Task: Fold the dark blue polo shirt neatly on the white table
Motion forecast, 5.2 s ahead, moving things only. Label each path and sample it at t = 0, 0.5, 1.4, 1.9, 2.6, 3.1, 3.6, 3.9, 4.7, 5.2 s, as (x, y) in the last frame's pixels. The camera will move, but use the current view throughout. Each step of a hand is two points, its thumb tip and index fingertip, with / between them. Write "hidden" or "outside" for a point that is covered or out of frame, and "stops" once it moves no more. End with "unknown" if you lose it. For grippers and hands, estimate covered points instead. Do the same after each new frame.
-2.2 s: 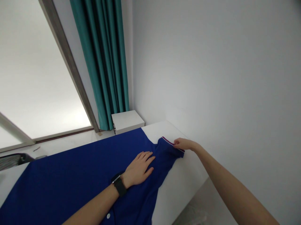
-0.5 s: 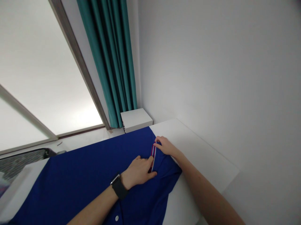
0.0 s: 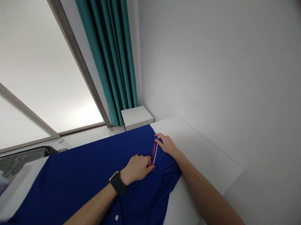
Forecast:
dark blue polo shirt: (106, 175) (105, 174) (106, 168) (107, 170) (109, 167) (109, 171) (108, 189) (109, 188) (108, 188) (108, 193)
left hand: (154, 167)/(149, 168) (149, 170)/(146, 172) (148, 140)/(146, 145) (147, 143)/(146, 147) (148, 142)/(147, 147) (149, 143)/(147, 143) (172, 200)/(163, 198) (169, 215)/(168, 212) outside outside
right hand: (155, 140)/(154, 137) (157, 140)/(155, 141) (157, 141)/(154, 140) (165, 137)/(161, 137) (179, 175)/(172, 171) (179, 166)/(171, 158) (179, 164)/(173, 159) (181, 163)/(177, 160) (181, 156)/(177, 153) (174, 179)/(170, 169)

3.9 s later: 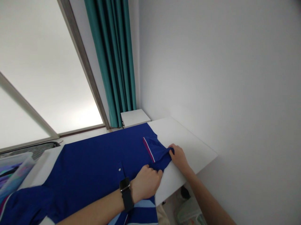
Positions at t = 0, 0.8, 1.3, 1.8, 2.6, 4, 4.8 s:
dark blue polo shirt: (115, 165) (115, 165) (116, 166) (115, 165) (114, 161) (111, 162) (111, 158)
left hand: (160, 180)/(159, 179) (161, 187)/(159, 187) (158, 212)/(153, 205) (158, 190)/(160, 187) (156, 147)/(155, 148) (143, 154)/(144, 154) (145, 146)/(147, 146)
right hand: (171, 150)/(168, 148) (171, 145)/(168, 144) (164, 159)/(162, 153) (169, 156)/(166, 152) (174, 166)/(167, 164) (170, 153)/(170, 153) (170, 159)/(170, 154)

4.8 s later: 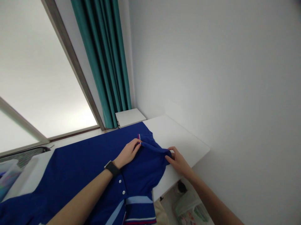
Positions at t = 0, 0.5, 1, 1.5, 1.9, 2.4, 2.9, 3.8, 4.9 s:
dark blue polo shirt: (106, 159) (107, 162) (112, 166) (112, 166) (109, 162) (108, 163) (107, 164) (107, 164) (107, 155)
left hand: (141, 145)/(143, 145) (140, 149)/(143, 145) (158, 182)/(154, 179) (158, 184)/(156, 186) (139, 158)/(142, 154) (138, 159)/(140, 159) (135, 159)/(140, 158) (136, 154)/(135, 157) (134, 144)/(135, 142)
right hand: (166, 155)/(166, 151) (166, 156)/(166, 146) (170, 159)/(168, 148) (174, 157)/(171, 158) (173, 159)/(171, 160) (174, 159)/(172, 161) (172, 150)/(166, 147) (149, 152)/(147, 142) (149, 134)/(148, 134)

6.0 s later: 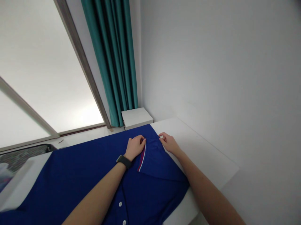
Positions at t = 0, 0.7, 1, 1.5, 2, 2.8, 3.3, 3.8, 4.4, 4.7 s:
dark blue polo shirt: (105, 169) (106, 168) (107, 167) (107, 168) (107, 168) (109, 167) (110, 166) (114, 179) (115, 181) (114, 182)
left hand: (146, 139)/(145, 141) (144, 137)/(144, 142) (146, 139)/(144, 143) (147, 139)/(145, 144) (146, 138)/(143, 143) (160, 139)/(157, 140) (163, 140)/(160, 139) (152, 143)/(151, 143) (141, 167)/(142, 168) (141, 165)/(142, 168)
right hand: (160, 139)/(158, 137) (160, 140)/(160, 141) (160, 140)/(159, 141) (161, 143)/(158, 140) (146, 180)/(144, 161) (162, 170)/(161, 155) (162, 175)/(159, 159) (162, 176)/(156, 161) (163, 175)/(157, 161) unknown

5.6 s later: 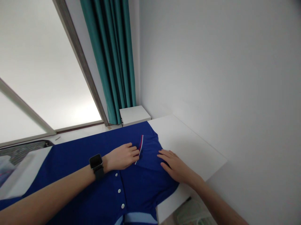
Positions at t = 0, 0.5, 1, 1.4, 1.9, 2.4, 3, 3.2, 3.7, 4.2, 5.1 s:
dark blue polo shirt: (113, 173) (110, 164) (109, 165) (109, 164) (110, 164) (109, 165) (114, 177) (114, 177) (114, 177) (114, 177) (95, 189)
left hand: (136, 159)/(137, 160) (144, 159)/(147, 149) (143, 158)/(146, 150) (143, 158)/(146, 148) (143, 157)/(143, 147) (141, 160)/(140, 148) (115, 173)/(117, 159) (115, 173)/(117, 159) (115, 175)/(116, 160) (86, 192)/(96, 177) outside
right hand: (161, 162)/(156, 154) (148, 137)/(147, 134) (149, 133)/(148, 131) (160, 136)/(157, 131) (147, 152)/(148, 141) (148, 156)/(148, 144) (148, 157)/(148, 145) (147, 155)/(147, 145) (117, 168)/(119, 154) (118, 168)/(119, 154) (32, 224)/(26, 222)

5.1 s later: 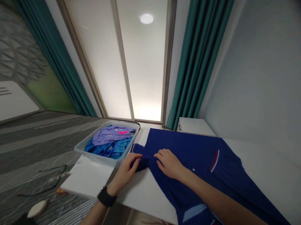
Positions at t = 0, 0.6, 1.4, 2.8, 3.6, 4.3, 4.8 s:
left hand: (139, 159)/(143, 157) (123, 169)/(126, 169) (149, 147)/(149, 146) (143, 144)/(145, 134) (139, 144)/(140, 146) (144, 147)/(145, 148) (140, 177)/(140, 179)
right hand: (158, 161)/(154, 158) (134, 157)/(133, 157) (169, 146)/(169, 148) (152, 144)/(147, 141) (156, 139)/(156, 137) (154, 183)/(155, 174) (158, 189)/(157, 193)

